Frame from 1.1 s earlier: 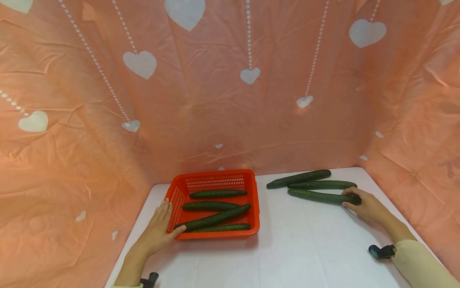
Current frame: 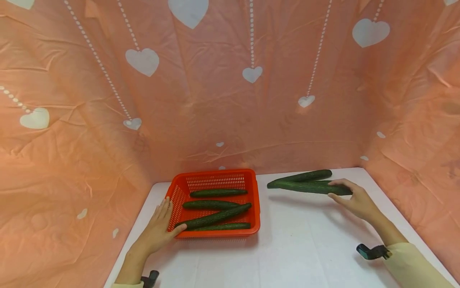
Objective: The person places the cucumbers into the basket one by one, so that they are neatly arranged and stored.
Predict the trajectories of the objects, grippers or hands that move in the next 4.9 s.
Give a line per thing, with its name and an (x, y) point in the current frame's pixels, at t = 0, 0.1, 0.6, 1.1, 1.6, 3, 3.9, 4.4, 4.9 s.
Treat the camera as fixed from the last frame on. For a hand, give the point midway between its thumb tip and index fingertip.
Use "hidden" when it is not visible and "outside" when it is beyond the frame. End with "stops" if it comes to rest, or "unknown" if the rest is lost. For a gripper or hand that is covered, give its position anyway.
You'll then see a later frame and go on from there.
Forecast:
long green cucumber: (311, 187) (307, 186) (288, 184) (267, 185) (245, 187) (211, 205) (215, 208) stops
right hand: (325, 191) (322, 190) (303, 185) (282, 184) (261, 186) (221, 200) (228, 190) (257, 180) (286, 182)

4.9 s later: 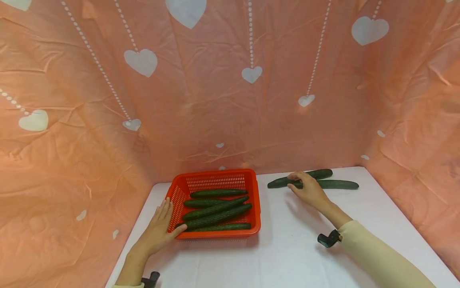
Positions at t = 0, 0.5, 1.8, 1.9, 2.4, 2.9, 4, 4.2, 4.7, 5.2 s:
long green cucumber: (324, 184) (324, 184) (322, 185) (323, 185) (324, 188) (326, 188) (293, 184) (283, 187) (260, 188) (234, 198)
right hand: (286, 182) (318, 182) (336, 185) (337, 185) (338, 192) (340, 191) (306, 185) (297, 186) (273, 190) (249, 198)

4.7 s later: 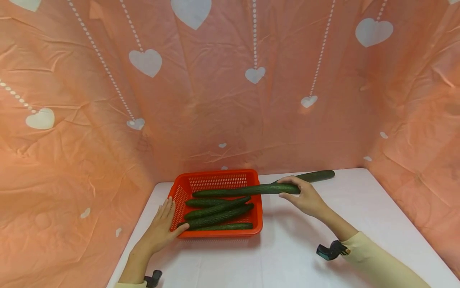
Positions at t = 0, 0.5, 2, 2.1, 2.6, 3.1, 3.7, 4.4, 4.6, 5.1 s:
long green cucumber: (262, 189) (236, 198) (214, 212) (214, 212) (219, 221) stops
right hand: (276, 190) (251, 198) (225, 208) (224, 208) (237, 194) (263, 183) (295, 177) (312, 172) stops

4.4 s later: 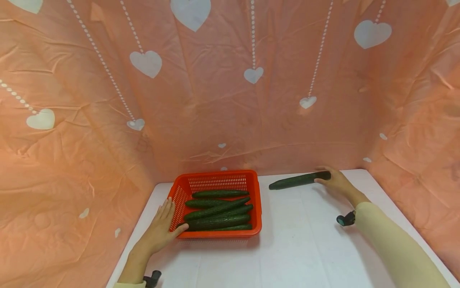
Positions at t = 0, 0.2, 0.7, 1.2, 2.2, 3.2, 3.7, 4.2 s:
thick dark green cucumber: (300, 180) (300, 180) (300, 180) (302, 183) (304, 187) (294, 173) (268, 177) (243, 180)
right hand: (312, 174) (314, 173) (314, 176) (317, 179) (319, 188) (312, 176) (285, 177) (259, 180)

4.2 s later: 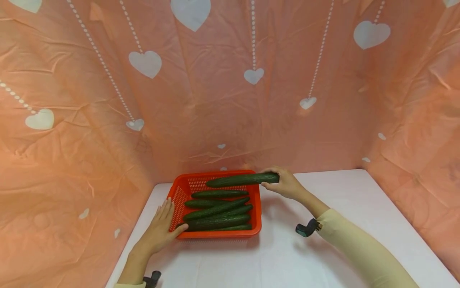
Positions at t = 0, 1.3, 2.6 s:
thick dark green cucumber: (243, 180) (216, 189) (217, 195)
right hand: (258, 180) (226, 187) (252, 176)

